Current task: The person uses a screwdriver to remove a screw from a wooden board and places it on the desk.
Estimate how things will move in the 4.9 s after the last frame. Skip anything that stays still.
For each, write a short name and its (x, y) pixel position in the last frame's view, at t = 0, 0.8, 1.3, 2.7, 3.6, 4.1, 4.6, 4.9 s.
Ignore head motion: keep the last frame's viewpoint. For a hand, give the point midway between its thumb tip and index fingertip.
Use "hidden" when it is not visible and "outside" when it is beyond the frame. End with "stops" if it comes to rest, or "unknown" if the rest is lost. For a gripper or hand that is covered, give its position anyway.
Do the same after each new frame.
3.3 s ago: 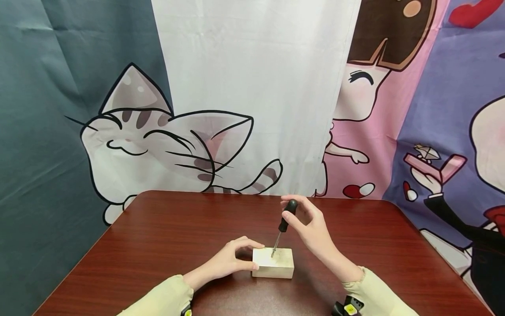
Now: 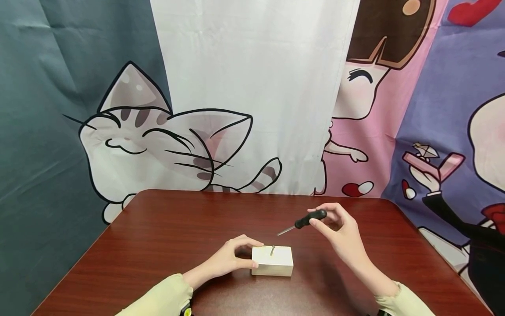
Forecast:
black-handled screwdriver: (302, 222) (321, 235) (330, 247) (328, 268) stops
left hand: (260, 257) (261, 257) (260, 257) (261, 253) (274, 253) stops
right hand: (314, 216) (335, 243) (343, 255) (334, 281) stops

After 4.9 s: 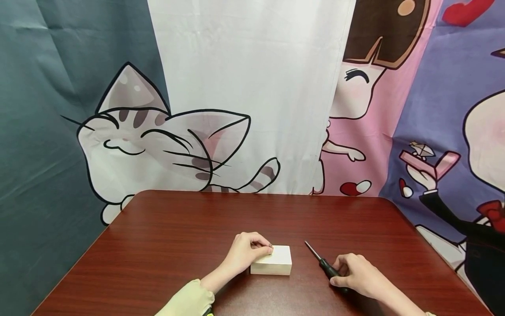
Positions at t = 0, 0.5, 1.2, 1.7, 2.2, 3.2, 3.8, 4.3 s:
small metal screw: (271, 247) (271, 246) (270, 243) (267, 243) (259, 243) (223, 243) (207, 246) (207, 250)
left hand: (272, 251) (272, 252) (271, 249) (268, 246) (259, 246) (222, 247) (205, 250) (203, 252)

